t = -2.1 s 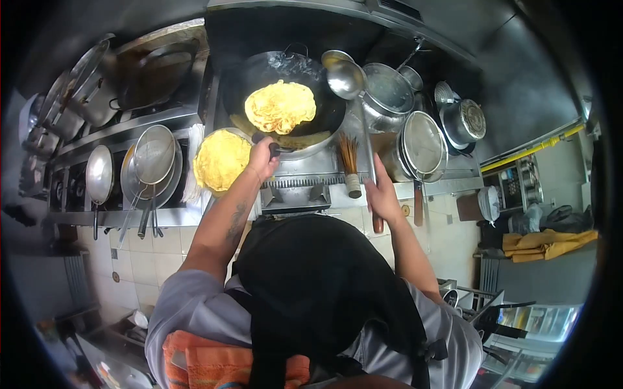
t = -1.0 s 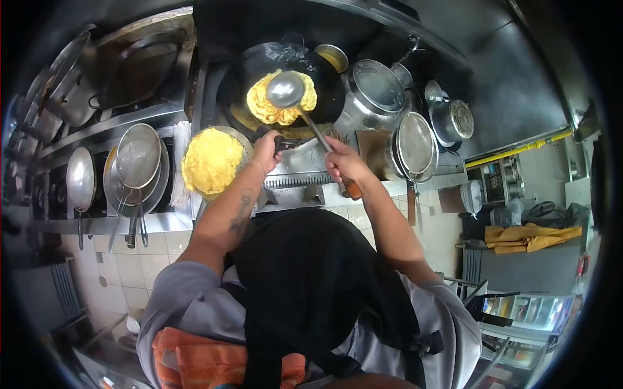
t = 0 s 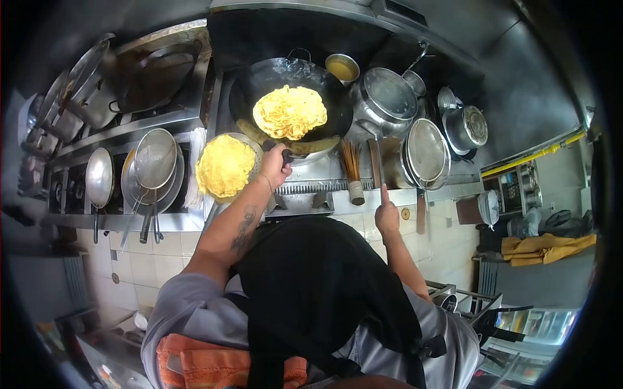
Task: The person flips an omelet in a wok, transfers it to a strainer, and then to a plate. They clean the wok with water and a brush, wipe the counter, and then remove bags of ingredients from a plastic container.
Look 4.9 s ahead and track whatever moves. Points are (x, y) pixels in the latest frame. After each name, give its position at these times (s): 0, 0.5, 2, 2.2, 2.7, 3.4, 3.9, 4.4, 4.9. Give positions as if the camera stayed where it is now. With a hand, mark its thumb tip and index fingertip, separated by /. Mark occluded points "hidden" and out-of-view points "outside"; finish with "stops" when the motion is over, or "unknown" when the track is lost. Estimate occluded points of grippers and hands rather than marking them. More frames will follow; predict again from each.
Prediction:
black wok: (291, 105) (275, 138) (208, 156) (200, 155) (195, 156) (205, 148) (207, 136) (201, 131) (237, 103)
long metal ladle: (377, 160) (369, 168) (274, 84) (252, 87) (244, 102) (257, 103) (261, 94) (258, 98) (337, 90)
browned omelet: (289, 112) (280, 132) (205, 157) (196, 159) (215, 160) (228, 162) stops
dark cloth: (282, 153) (241, 193) (223, 238) (206, 233) (203, 229) (219, 230) (220, 225) (213, 225) (219, 170)
left hand: (285, 143)/(285, 147) (244, 169)/(257, 179) (220, 225)/(223, 227) (210, 222)/(211, 222) (212, 222)/(208, 216) (232, 224)/(214, 223) (233, 225)/(211, 223) (222, 222)/(199, 216) (226, 160)/(229, 163)
right hand: (381, 205)/(387, 182) (375, 212)/(377, 189) (315, 139)/(309, 111) (287, 127)/(279, 100) (272, 140)/(263, 112) (277, 144)/(271, 116) (283, 140)/(279, 113) (278, 139)/(278, 109) (356, 133)/(364, 108)

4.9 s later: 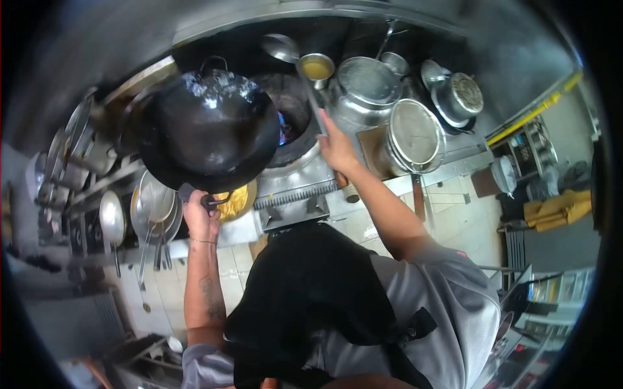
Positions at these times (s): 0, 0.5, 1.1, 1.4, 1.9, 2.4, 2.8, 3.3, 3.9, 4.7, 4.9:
black wok: (208, 131) (267, 116) stops
long metal ladle: (309, 92) (372, 103) (339, 120) (382, 93) (351, 101) (359, 145) (356, 158) stops
dark cloth: (198, 197) (262, 163) (261, 185) (251, 219) (229, 221) (248, 224) (244, 233) (239, 256) (237, 258) (237, 229) (226, 231)
bamboo wok brush: (350, 193) (350, 193) (350, 193) (350, 193) (350, 193) (350, 193) (350, 193) (350, 193) (350, 193) (300, 155) (237, 155)
left hand: (201, 188)/(205, 190) (263, 153)/(265, 159) (257, 165)/(267, 176) (249, 202)/(259, 210) (223, 206)/(233, 211) (247, 208)/(254, 215) (247, 219)/(252, 227) (242, 242)/(244, 248) (240, 245)/(243, 251) (234, 218)/(243, 221) (225, 221)/(232, 224)
right hand: (322, 134)/(325, 106) (379, 112)/(380, 116) (366, 154)/(363, 136) (376, 116)/(385, 103) (371, 111)/(373, 114) (367, 191)/(370, 169) (341, 221)/(342, 218) (341, 215)/(339, 213) (343, 214)/(338, 214) (349, 178)/(347, 149) (288, 141)/(279, 130)

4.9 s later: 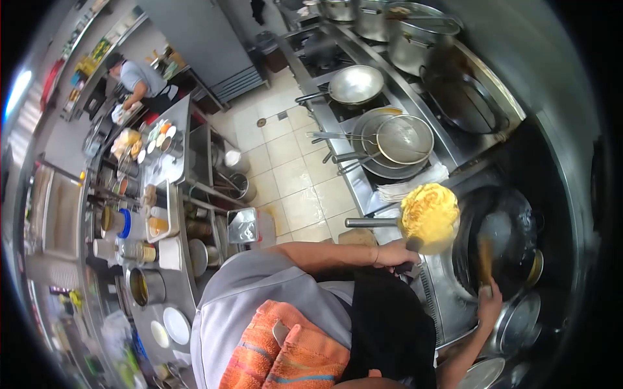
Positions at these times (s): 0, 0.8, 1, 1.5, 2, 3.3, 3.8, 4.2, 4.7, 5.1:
dark cloth: (409, 257) (446, 257) (465, 263) (465, 271) (466, 269) (460, 263) (456, 277) (409, 305) (414, 308) (396, 328)
bamboo wok brush: (485, 265) (514, 268) (503, 230) (511, 224) (512, 312) (448, 328) stops
left hand: (421, 257)/(415, 260) (461, 245)/(452, 258) (480, 251)/(469, 266) (476, 269)/(472, 274) (476, 267)/(472, 269) (464, 264)/(462, 267) (472, 268)/(460, 280) (422, 305)/(411, 308) (427, 309)/(419, 310) (407, 336)/(397, 335)
right hand: (485, 289)/(493, 275) (514, 280)/(511, 283) (501, 247)/(500, 248) (508, 239)/(510, 235) (496, 338)/(504, 333) (390, 338)/(393, 338) (409, 327)/(406, 327) (399, 324)/(398, 324) outside/(421, 386) outside

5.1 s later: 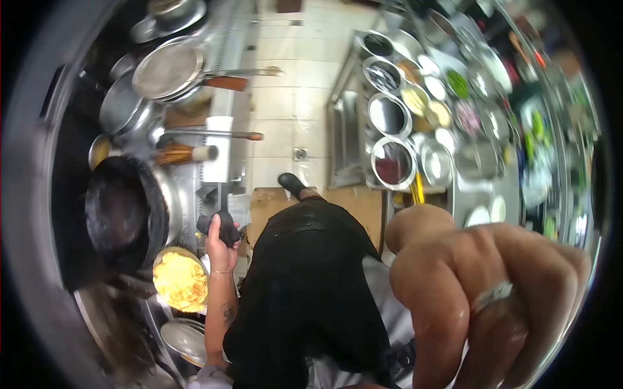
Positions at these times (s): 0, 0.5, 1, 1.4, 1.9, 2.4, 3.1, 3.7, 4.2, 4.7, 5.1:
browned omelet: (181, 281) (181, 281) (181, 281) (180, 282) (182, 294) (166, 296) (158, 281) (181, 237) (192, 201) (163, 161) (281, 187)
perforated metal strainer: (181, 275) (181, 275) (181, 275) (183, 280) (186, 290) (171, 292) (163, 281) (162, 241) (152, 194) (69, 135) (106, 240)
dark cloth: (224, 228) (297, 249) (271, 275) (231, 321) (238, 335) (230, 350) (224, 349) (229, 333) (220, 342) (160, 362) (205, 324)
white plate: (478, 218) (478, 218) (476, 225) (467, 225) (290, 243) (206, 292) (199, 279) (203, 269) (203, 251) (152, 241) (292, 227)
left hand: (213, 212)/(225, 214) (296, 233)/(303, 237) (267, 264)/(260, 257) (221, 318)/(224, 311) (237, 329)/(238, 328) (232, 347)/(232, 344) (225, 346)/(224, 344) (237, 336)/(229, 328) (228, 342)/(214, 336) (160, 358)/(142, 362) (211, 319)/(200, 311)
right hand: (557, 326)/(549, 332) (459, 272)/(450, 271) (469, 237)/(465, 233) (471, 248)/(477, 234) (315, 236)/(307, 224) (211, 277)/(199, 257) (200, 261)/(194, 247) (215, 250)/(205, 235) (234, 230)/(216, 209) (213, 212)/(181, 184) (339, 209)/(313, 200)

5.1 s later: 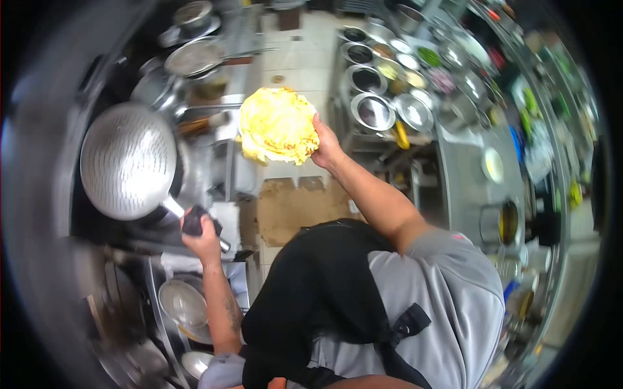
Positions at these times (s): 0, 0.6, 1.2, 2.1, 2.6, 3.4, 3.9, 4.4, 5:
browned omelet: (278, 125) (502, 135) (519, 162) (515, 161) (514, 161) (513, 162) (516, 148) (521, 154) (526, 160)
perforated metal strainer: (128, 161) (199, 128) (233, 225) (268, 269) (264, 268) (222, 244) (195, 220) hidden hidden
dark cloth: (198, 222) (256, 173) (265, 220) (280, 247) (279, 246) (259, 239) (230, 244) (282, 194) (373, 109)
white plate: (281, 126) (502, 136) (519, 165) stops
left hand: (205, 214)/(196, 206) (267, 155)/(261, 156) (262, 203)/(265, 206) (293, 234)/(281, 247) (288, 237)/(275, 250) (249, 228)/(252, 227) (226, 229)/(229, 228) unknown
right hand: (316, 112)/(298, 113) (521, 151)/(512, 142) (528, 174)/(523, 171) (506, 159)/(504, 153) (513, 156)/(513, 155) (520, 151)/(520, 147) (513, 147)/(514, 146) unknown

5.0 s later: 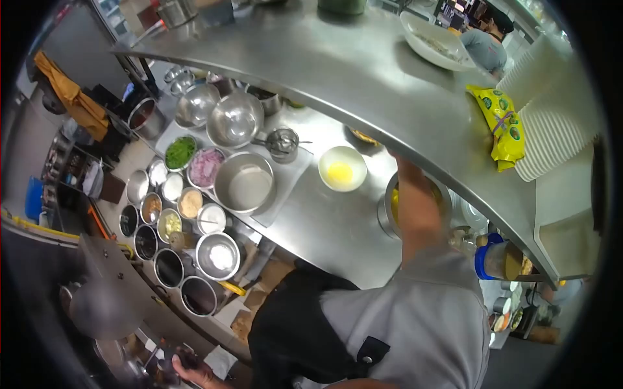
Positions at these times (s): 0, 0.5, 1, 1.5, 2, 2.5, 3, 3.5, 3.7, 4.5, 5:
dark cloth: (186, 361) (218, 325) (207, 346) (204, 349) (206, 344) (207, 338) (204, 339) (204, 335) (206, 334) (203, 336) (200, 335)
small omelet piece: hidden (350, 139) (315, 213) hidden outside outside (347, 219) outside outside (479, 228) (479, 117)
left hand: (173, 356)/(173, 344) (213, 318)/(209, 306) (203, 338)/(204, 334) (204, 346)/(203, 339) (206, 340)/(207, 335) (207, 337)/(205, 324) (204, 336)/(200, 325) (204, 333)/(201, 321) (205, 332)/(201, 319) (204, 332)/(202, 319) (199, 329)/(199, 323)
right hand: (390, 122)/(391, 112) (355, 137)/(349, 130) (321, 220)/(320, 200) unknown

